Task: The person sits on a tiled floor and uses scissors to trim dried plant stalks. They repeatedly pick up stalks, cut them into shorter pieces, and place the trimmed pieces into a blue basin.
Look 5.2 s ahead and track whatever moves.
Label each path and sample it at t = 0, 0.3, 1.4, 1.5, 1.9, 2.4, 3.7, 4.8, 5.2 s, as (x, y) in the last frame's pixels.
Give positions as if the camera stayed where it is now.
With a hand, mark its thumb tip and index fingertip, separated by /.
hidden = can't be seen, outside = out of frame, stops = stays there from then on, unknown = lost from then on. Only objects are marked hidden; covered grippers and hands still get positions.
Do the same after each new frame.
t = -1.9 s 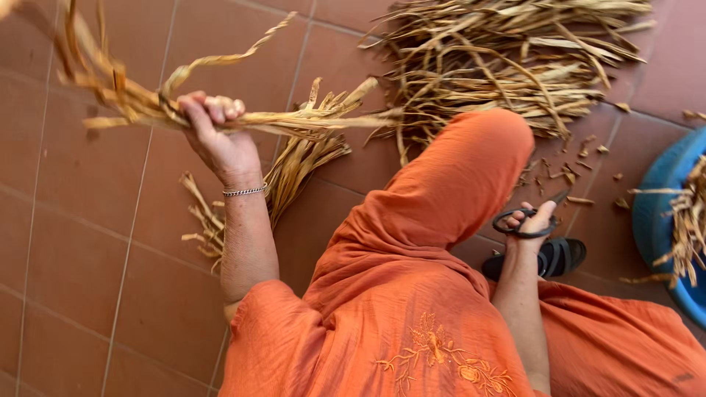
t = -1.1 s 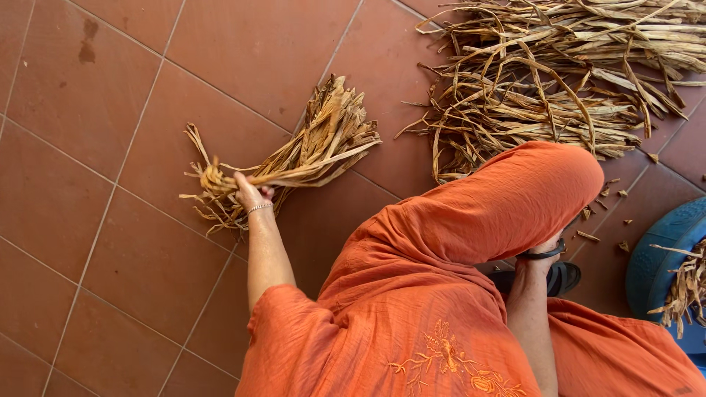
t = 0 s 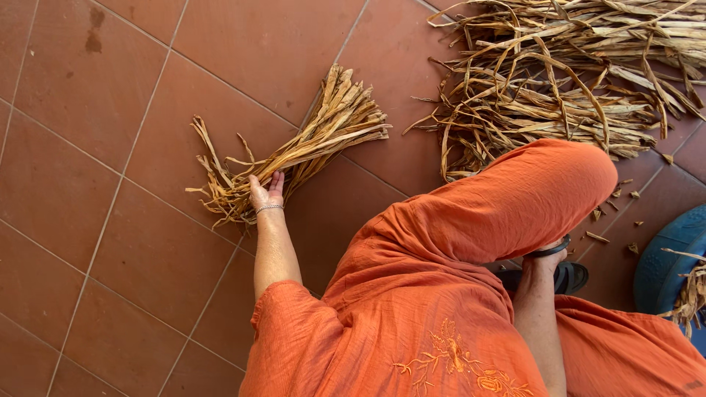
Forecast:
black-handled metal scissors: (554, 247) (561, 240) (622, 253) (624, 254) (619, 251) (633, 249) outside stops
bunch of dried stalks: hidden hidden hidden hidden hidden (563, 153) (690, 273) (628, 260) (624, 252)
left hand: (242, 165)/(257, 166) (266, 173)/(270, 186) (545, 194)/(579, 155) (542, 200)/(567, 155) (553, 194)/(590, 148) (543, 177)/(552, 156) (617, 266)/(604, 247) (671, 249)/(682, 243) (678, 230)/(694, 221)
right hand: (561, 214)/(553, 212) (561, 219)/(546, 229) (549, 234)/(580, 246) (551, 235)/(582, 247) (549, 234)/(564, 244) (561, 231)/(565, 235) (691, 278)/(693, 257) (638, 278)/(623, 255) (622, 270)/(620, 251)

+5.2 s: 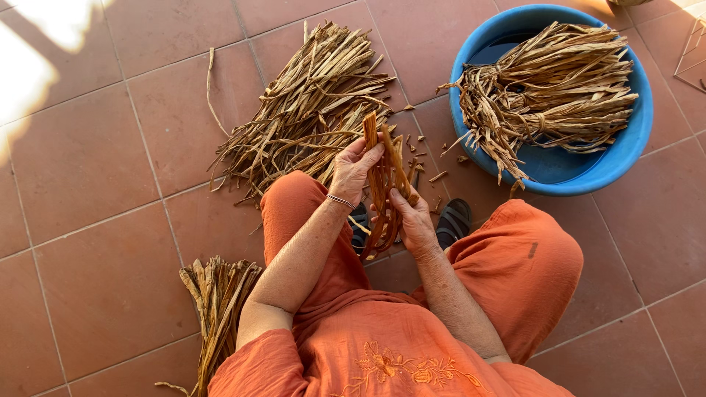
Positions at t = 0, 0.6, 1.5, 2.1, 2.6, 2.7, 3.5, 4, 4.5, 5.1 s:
bunch of dried stalks: (384, 182) (390, 184) (391, 188) (389, 187) (396, 190) (395, 190) (390, 168) (322, 126) (292, 105) (295, 136)
left hand: (378, 147)/(381, 135) (384, 157)/(392, 153) (387, 162)/(393, 160) (394, 169)/(391, 157) (406, 180)/(410, 172) (406, 180)/(409, 168) (405, 161)/(409, 162) (300, 64)/(309, 71) (229, 20)/(233, 54) (335, 121)/(332, 119)
right hand: (396, 190)/(388, 182) (398, 188)/(393, 182) (417, 183)/(406, 182) (412, 182)/(402, 178) (416, 183)/(408, 171) (413, 179)/(406, 165) (404, 190)/(407, 162) (378, 200)/(373, 201) (383, 223)/(387, 217) (382, 204)/(383, 200)

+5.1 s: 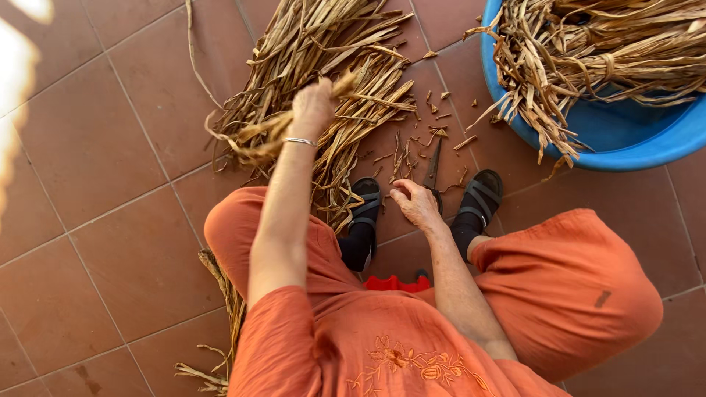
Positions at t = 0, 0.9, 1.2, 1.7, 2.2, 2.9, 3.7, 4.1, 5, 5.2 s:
black-handled metal scissors: (431, 179) (431, 179) (431, 179) (431, 179) (431, 179) (431, 179) (431, 179) (426, 184) (450, 192) (452, 215)
bunch of dried stalks: (285, 119) (356, 114) (369, 118) (382, 139) (396, 181) (272, 246) (299, 228) (313, 199) (297, 215) (300, 216)
left hand: (331, 94)/(327, 93) (408, 107)/(412, 97) (422, 106)/(420, 101) (427, 116)/(440, 92) (437, 176)/(444, 149) (158, 241)/(178, 231) (372, 196)/(371, 189) (367, 162)/(366, 178) (345, 149)/(354, 157) (353, 155)/(361, 162)
right hand: (392, 192)/(394, 184) (412, 182)/(414, 176) (425, 167)/(422, 162) (413, 198)/(435, 141) (365, 249)/(398, 169) (365, 242)/(361, 228) (409, 193)/(426, 177) (411, 197)/(425, 190) (439, 201)/(432, 192) (443, 235)/(443, 212)

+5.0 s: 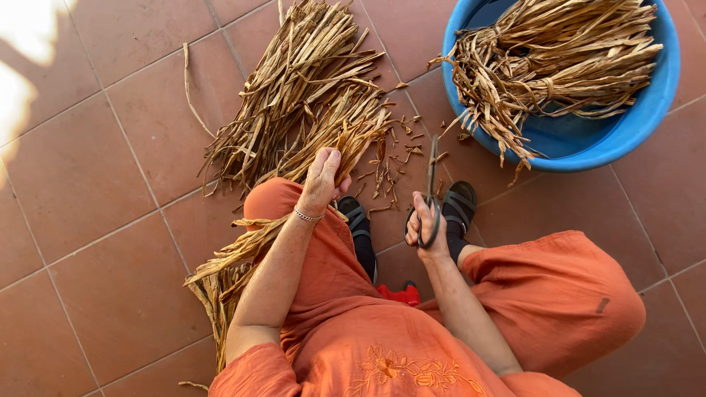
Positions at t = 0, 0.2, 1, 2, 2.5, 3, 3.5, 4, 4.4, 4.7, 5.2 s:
black-handled metal scissors: (429, 196) (433, 217) (429, 227) (436, 225) (446, 234) (416, 240) (409, 238) (412, 235) (414, 232) (409, 225) (437, 229)
bunch of dried stalks: (292, 212) (295, 214) (310, 220) (305, 222) (295, 214) (297, 216) (298, 217) (299, 217) (297, 217) (299, 219) (292, 222)
left hand: (334, 151)/(343, 159) (341, 156)/(348, 164) (372, 180)/(371, 182) (365, 198)/(375, 186) (339, 171)/(347, 164) (350, 177)/(356, 166) (352, 177)/(357, 166) (349, 177)/(355, 166) (350, 179)/(356, 168) (348, 181)/(356, 173) (331, 180)/(343, 176)
right hand: (419, 200)/(413, 195) (426, 228)/(424, 211) (419, 236)/(430, 216) (445, 228)/(420, 225) (462, 242)/(427, 230) (408, 246)/(417, 232) (400, 235)/(408, 240) (397, 247)/(423, 234) (399, 244)/(424, 231) (395, 229)/(417, 225) (452, 224)/(417, 226)

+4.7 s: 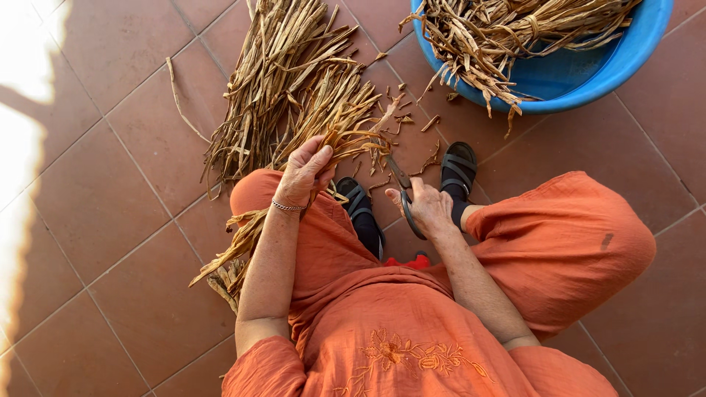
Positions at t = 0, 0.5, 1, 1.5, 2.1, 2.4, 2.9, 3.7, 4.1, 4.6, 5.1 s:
black-handled metal scissors: (404, 187) (429, 184) (410, 192) (418, 191) (428, 185) (405, 196) (407, 183) (378, 143) (369, 149) (412, 164) (410, 166)
bunch of dried stalks: (285, 195) (276, 197) (283, 202) (284, 201) (283, 201) (290, 202) (294, 198) (124, 314) (239, 340) (251, 335) hidden
left hand: (327, 149)/(335, 140) (308, 149)/(320, 144) (324, 161)/(330, 153) (325, 163)/(331, 151) (311, 165)/(323, 165) (325, 172)/(333, 173) (330, 166)/(341, 160) (75, 349)/(102, 332) outside/(218, 379) (222, 371)/(257, 370) (265, 178)/(264, 178)
right hand: (389, 193)/(413, 187) (443, 176)/(411, 186) (427, 188)/(396, 200) (431, 197)/(406, 185) (413, 191)/(429, 172) (391, 205)/(408, 176) (396, 191)/(405, 184) (372, 139)/(380, 154) (366, 141)/(379, 158) (382, 141)/(388, 148) (403, 159)/(405, 164)

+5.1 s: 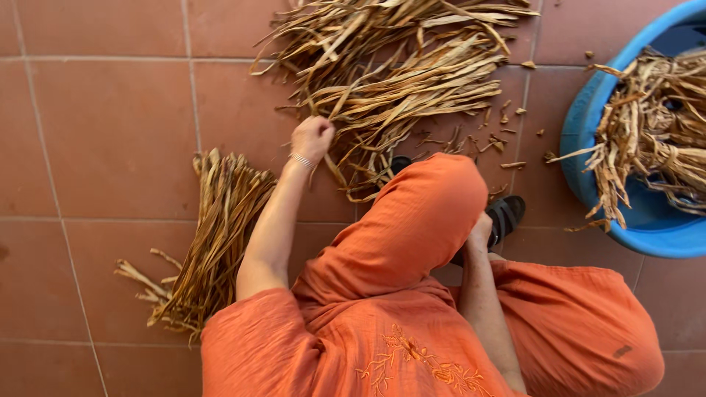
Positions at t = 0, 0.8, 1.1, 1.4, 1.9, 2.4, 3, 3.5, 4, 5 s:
black-handled metal scissors: (471, 213) (461, 207) (456, 195) (444, 198) (467, 253) (467, 253) hidden hidden hidden hidden
bunch of dried stalks: hidden (412, 95) (424, 94) (467, 94) (487, 177) (486, 193) (482, 202) (471, 203) (463, 206) (464, 207)
left hand: (335, 122)/(332, 121) (419, 97)/(411, 90) (444, 95)/(427, 100) (476, 102)/(466, 107) (470, 195)/(479, 191) (476, 197)/(475, 176) (481, 192)/(486, 189) (466, 163)/(474, 162) (473, 161)/(474, 161) (486, 193)/(487, 189)
right hand: (467, 199)/(462, 200) (458, 195)/(455, 202) (445, 201)/(463, 197) (434, 214)/(459, 194) (547, 195)/(499, 169) (490, 209)/(490, 193) (481, 212)/(479, 197) (487, 212)/(477, 203) (478, 216)/(471, 207) (476, 207)/(471, 190)

